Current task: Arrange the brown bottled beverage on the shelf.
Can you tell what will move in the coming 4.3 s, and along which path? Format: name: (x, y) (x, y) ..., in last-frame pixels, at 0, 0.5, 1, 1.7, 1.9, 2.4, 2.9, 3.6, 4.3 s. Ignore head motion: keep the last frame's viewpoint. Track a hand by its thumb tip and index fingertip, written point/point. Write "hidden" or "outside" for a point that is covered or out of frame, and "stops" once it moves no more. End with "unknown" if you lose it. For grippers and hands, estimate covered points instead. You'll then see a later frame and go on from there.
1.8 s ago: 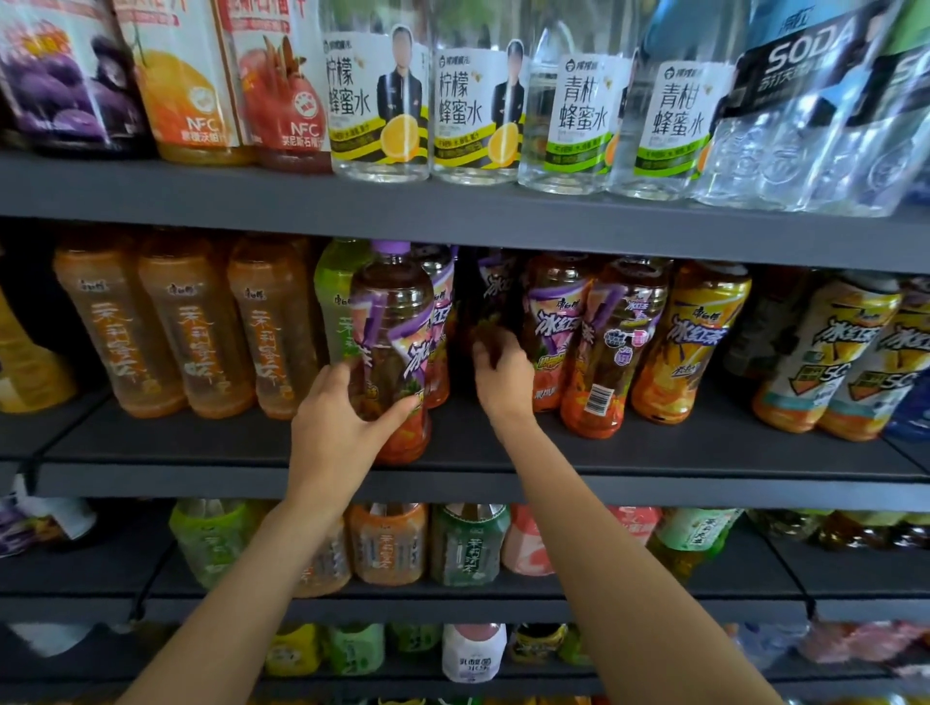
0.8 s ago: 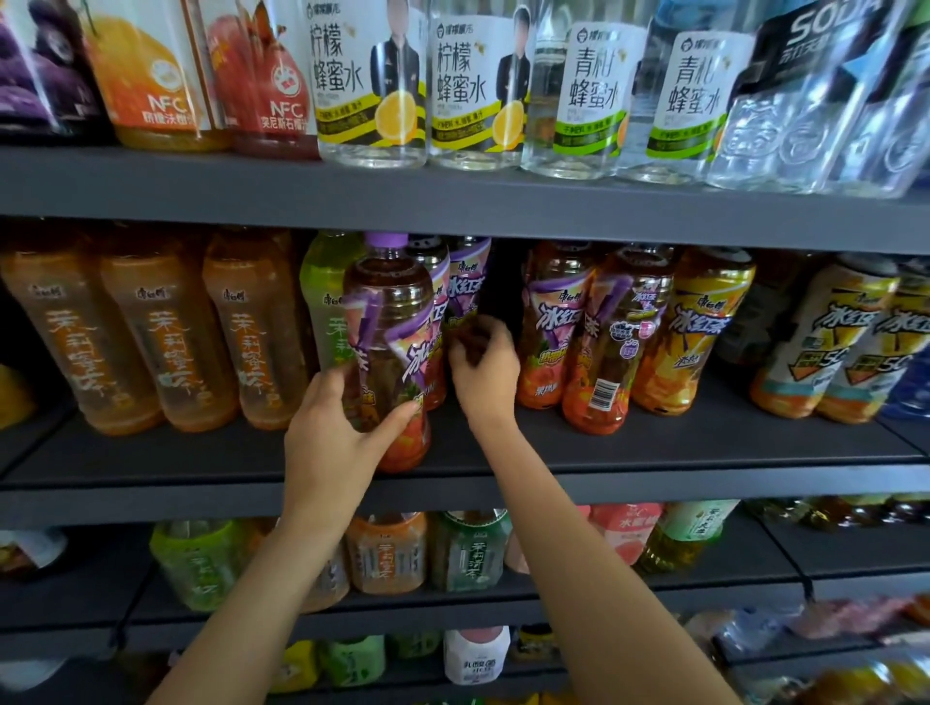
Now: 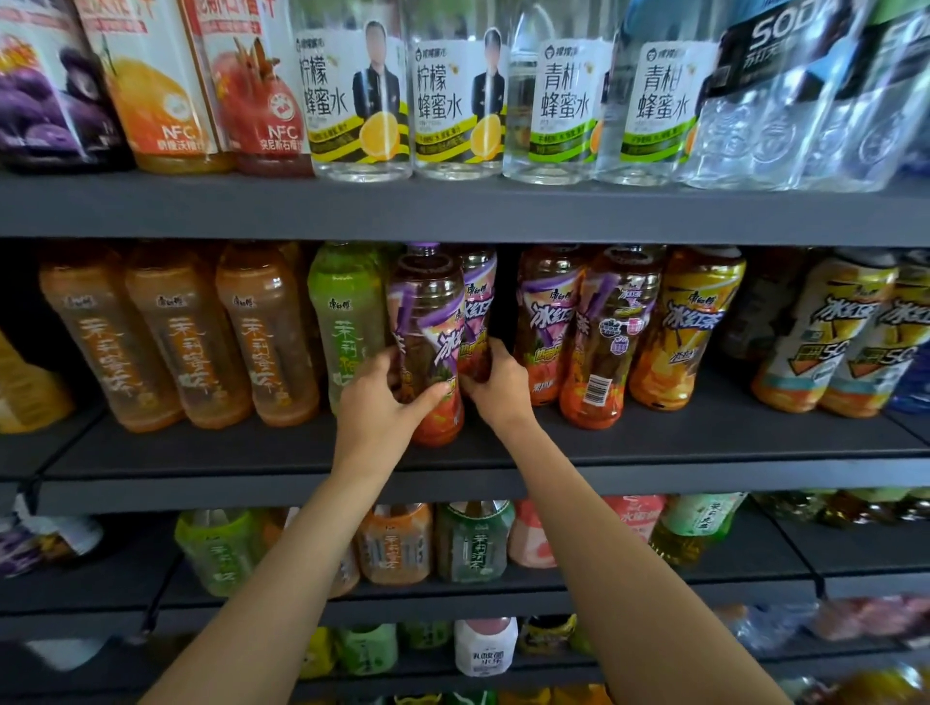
purple-label iced tea bottle: (429, 345) (453, 343) (473, 338) (472, 334) (459, 346) stops
purple-label iced tea bottle: (475, 313) (489, 290) hidden hidden hidden hidden hidden hidden hidden
purple-label iced tea bottle: (546, 323) (546, 323) (546, 323) (546, 323) (547, 317) (513, 307) (526, 307) hidden hidden
purple-label iced tea bottle: (609, 339) (609, 339) (609, 339) (621, 340) (669, 346) (666, 345) (662, 345) (547, 341) (537, 326)
left hand: (446, 381)/(410, 355) (471, 379)/(430, 346) (494, 377)/(448, 351) (505, 395)/(485, 356) (579, 380)/(530, 341) (520, 357)/(498, 338) (532, 348)/(514, 336) (500, 383)/(443, 353) (490, 379)/(437, 351)
right hand: (459, 372)/(480, 338) (497, 387)/(482, 340) (460, 419)/(491, 368) (594, 390)/(636, 367) (636, 400)/(680, 369) (640, 398)/(680, 366) (633, 398)/(672, 366) (525, 399)/(565, 369) (517, 373)/(558, 350)

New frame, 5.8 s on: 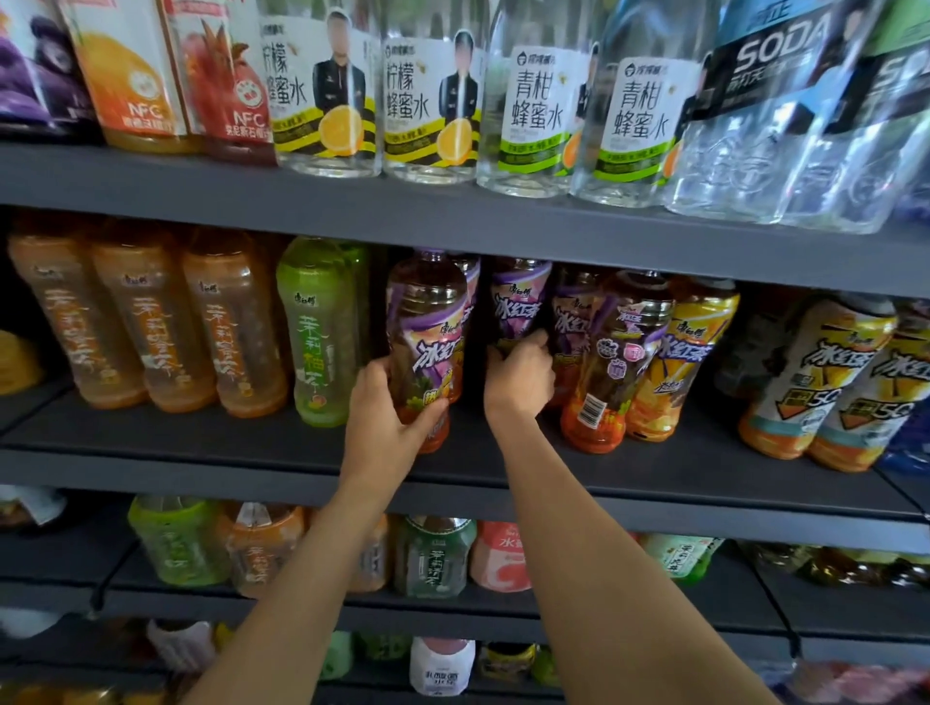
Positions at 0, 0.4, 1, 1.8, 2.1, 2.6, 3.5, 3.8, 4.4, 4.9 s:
purple-label iced tea bottle: (427, 349) (430, 349) (444, 349) (449, 350) (449, 349) (450, 349) (467, 339) stops
purple-label iced tea bottle: (615, 362) (615, 362) (618, 355) (523, 356) (525, 353) (524, 357) (566, 341) stops
purple-label iced tea bottle: (573, 331) (573, 331) (573, 331) (573, 331) (573, 331) (573, 331) (591, 374) (521, 386) (494, 378) (493, 377)
purple-label iced tea bottle: hidden hidden hidden hidden hidden hidden hidden (607, 321) (577, 302) (568, 312)
left hand: (443, 395)/(398, 357) (442, 392)/(410, 344) (441, 393)/(424, 346) (449, 391)/(418, 349) (452, 392)/(420, 351) (444, 391)/(413, 352) (586, 414)/(519, 375) (568, 408)/(507, 359) (534, 401)/(477, 348) (529, 396)/(482, 349)
right hand: (498, 348)/(534, 341) (494, 358)/(537, 349) (574, 394)/(639, 367) (482, 398)/(542, 374) (488, 398)/(541, 374) (516, 383)/(566, 366) (574, 423)/(605, 400) (568, 415)/(559, 396) (582, 333)/(591, 327) (558, 338)/(580, 326)

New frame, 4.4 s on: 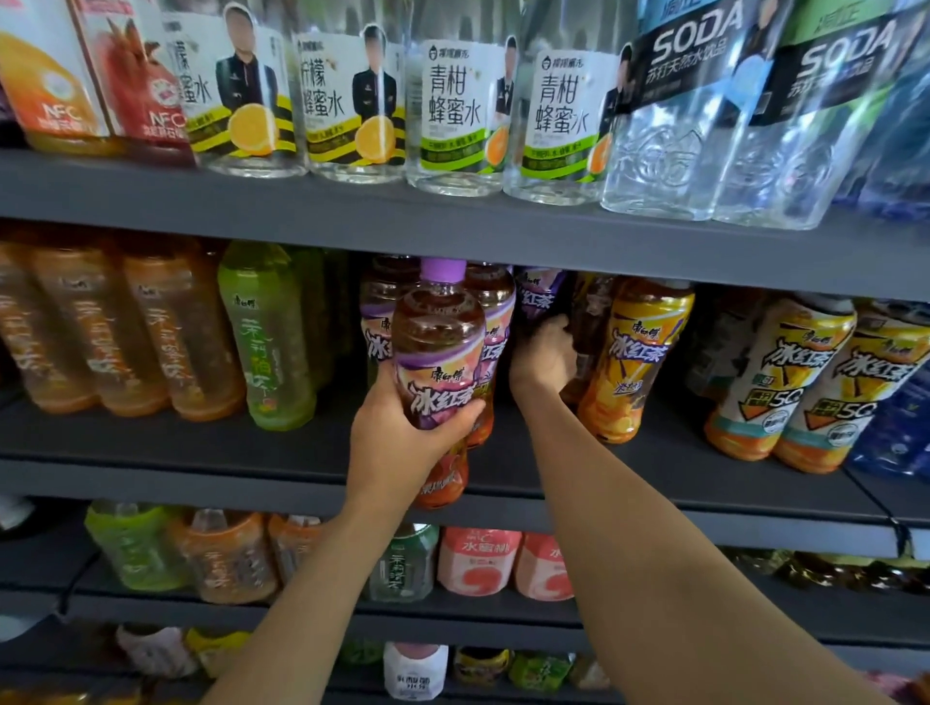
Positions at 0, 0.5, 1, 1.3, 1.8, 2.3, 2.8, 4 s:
purple-label iced tea bottle: (382, 329) (382, 329) (382, 329) (382, 329) (382, 329) (382, 329) (391, 348) (402, 353)
purple-label iced tea bottle: (491, 342) (491, 342) (491, 342) (491, 342) (491, 342) (470, 353) stops
purple-label iced tea bottle: (437, 381) (437, 380) (437, 381) (442, 383) (553, 381) (542, 359) (540, 358) (617, 357)
purple-label iced tea bottle: (538, 302) (528, 313) (535, 335) (535, 334) hidden hidden hidden hidden
yellow-label iced tea bottle: (635, 360) (635, 360) (635, 360) (635, 360) (635, 360) (635, 360) (635, 360) (587, 384)
left hand: (479, 404)/(424, 351) (475, 399)/(430, 351) (475, 398)/(426, 348) (483, 397)/(423, 350) (577, 397)/(518, 357) (476, 412)/(436, 375) (408, 408)/(364, 376) (620, 412)/(571, 383)
right hand: (546, 334)/(557, 328) (522, 339)/(546, 327) (527, 359)/(556, 336) (536, 365)/(565, 339) (528, 436)/(551, 393) (511, 402)/(553, 371) (494, 418)/(566, 377) (595, 444)/(595, 402)

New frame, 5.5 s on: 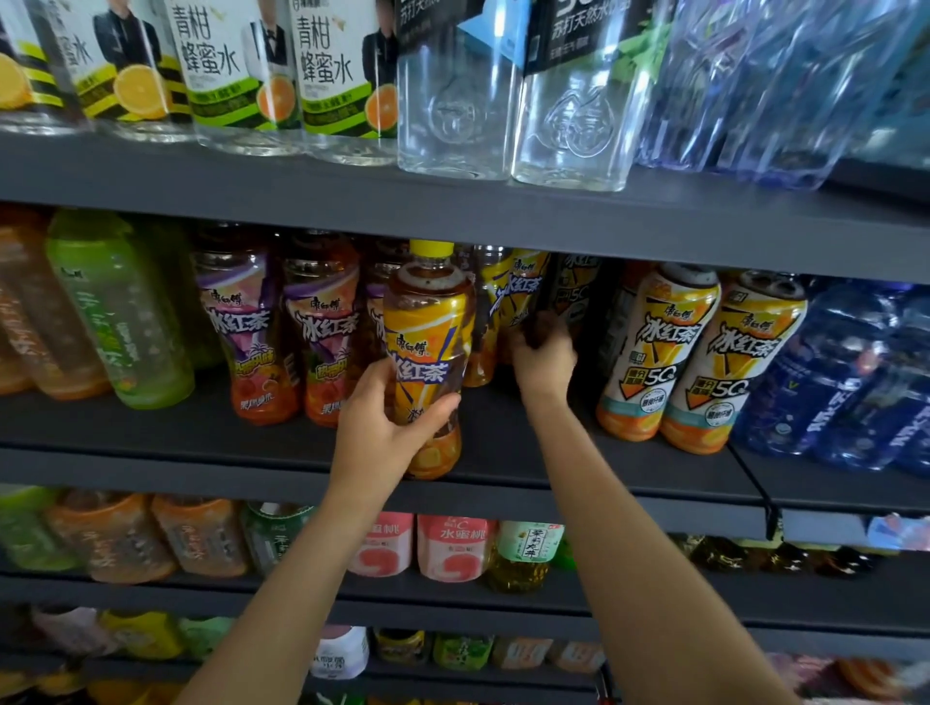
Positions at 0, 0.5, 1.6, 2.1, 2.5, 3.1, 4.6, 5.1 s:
purple-label iced tea bottle: (381, 313) (381, 313) (381, 313) (381, 313) (402, 331) (399, 332) (415, 337) (415, 337)
yellow-label iced tea bottle: (429, 359) (427, 360) (437, 362) (518, 346) stops
yellow-label iced tea bottle: (520, 302) (510, 313) (515, 321) hidden hidden hidden hidden hidden
white and yellow iced tea bottle: (658, 352) (658, 352) (658, 352) (658, 352) (658, 352) (658, 352) (612, 325) (609, 326)
left hand: (458, 396)/(423, 359) (455, 399)/(423, 362) (464, 396)/(430, 365) (529, 383)/(490, 340) (430, 386)/(385, 357) (420, 394)/(371, 365) (609, 363)/(561, 343) (587, 368)/(556, 334)
right hand: (518, 335)/(541, 314) (471, 355)/(523, 339) (499, 386)/(544, 351) (501, 407)/(523, 376) (487, 402)/(539, 367) (485, 404)/(525, 378) (687, 390)/(734, 372) (680, 400)/(714, 368)

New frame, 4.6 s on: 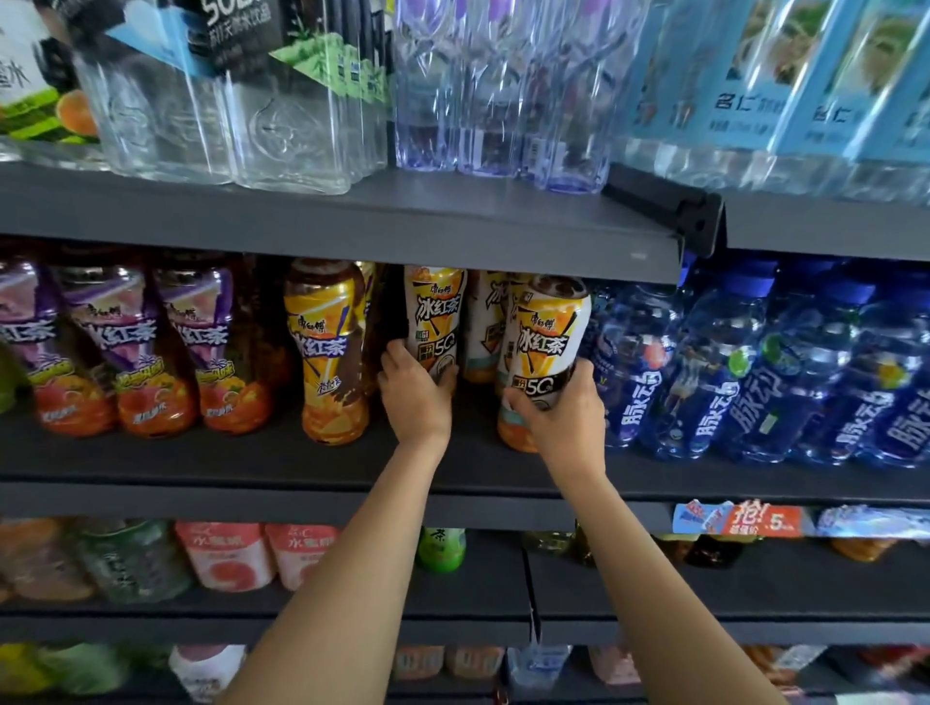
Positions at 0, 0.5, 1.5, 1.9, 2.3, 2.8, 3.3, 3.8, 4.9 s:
white and yellow iced tea bottle: (434, 327) (424, 328) (416, 347) (416, 347) (385, 296) (385, 296) (385, 296) (400, 344) (412, 346)
white and yellow iced tea bottle: (542, 363) (526, 367) (529, 338) (487, 354) (464, 375) (423, 372) (447, 376) (494, 354) (495, 345)
left hand: (449, 365)/(405, 346) (428, 371)/(401, 338) (426, 409)/(396, 374) (425, 409)/(394, 373) (488, 394)/(436, 356) (447, 392)/(403, 348) (476, 390)/(423, 351) (442, 387)/(407, 355) (432, 411)/(394, 379)
right hand: (506, 389)/(553, 370) (496, 398)/(534, 367) (503, 362)/(544, 348) (454, 391)/(501, 371) (455, 426)/(470, 389) (463, 344)/(503, 326) (486, 371)/(537, 344) (466, 400)/(497, 367) (457, 400)/(508, 391)

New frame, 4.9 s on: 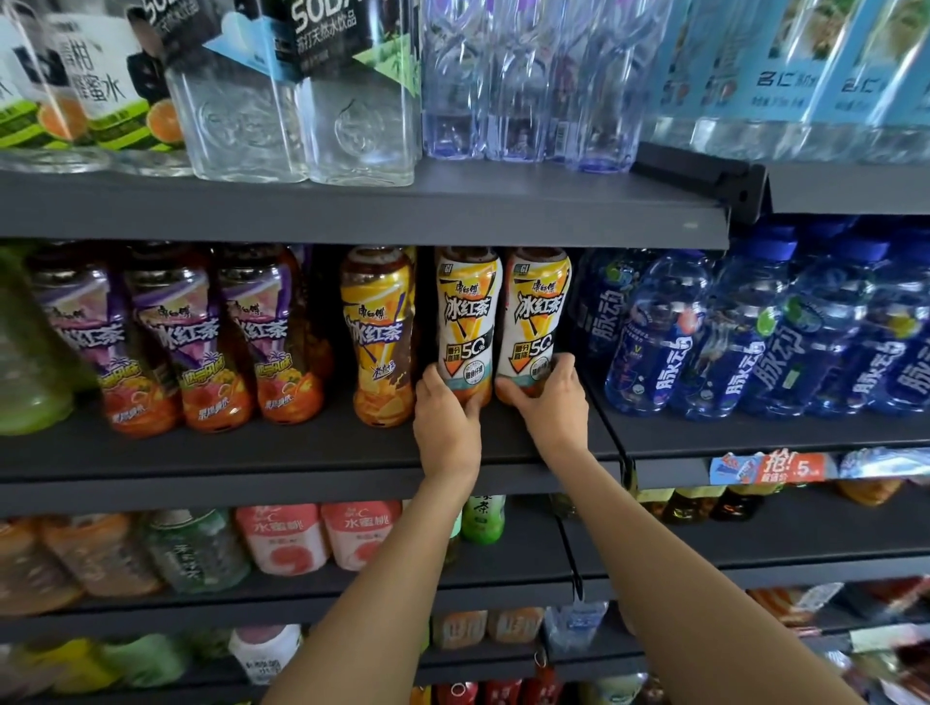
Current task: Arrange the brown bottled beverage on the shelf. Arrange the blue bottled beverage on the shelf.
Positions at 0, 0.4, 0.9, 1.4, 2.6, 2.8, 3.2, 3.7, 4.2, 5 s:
blue bottle with peach label: (658, 333) (658, 333) (658, 333) (658, 333) (653, 307) (675, 308) (706, 233) stops
blue bottle with lime label: (732, 326) (732, 326) (732, 326) (732, 326) (725, 331) (724, 331) (651, 335) stops
blue drink bottle: hidden hidden hidden hidden outside outside outside (858, 277) (827, 285) (825, 297)
left hand: (476, 390)/(437, 362) (472, 394)/(435, 360) (393, 401)/(355, 374) (391, 401)/(356, 374) (630, 364)/(593, 333) (637, 382)/(593, 332) (674, 401)/(618, 347) (663, 406)/(633, 357) (688, 403)/(623, 352) (668, 402)/(622, 353)
right hand: (499, 378)/(545, 367) (499, 384)/(545, 367) (443, 385)/(502, 367) (454, 388)/(497, 378) (701, 372)/(738, 344) (704, 375)/(737, 342) (654, 389)/(662, 369) (685, 336)/(712, 279) (678, 360)/(673, 330) (679, 377)/(693, 325)

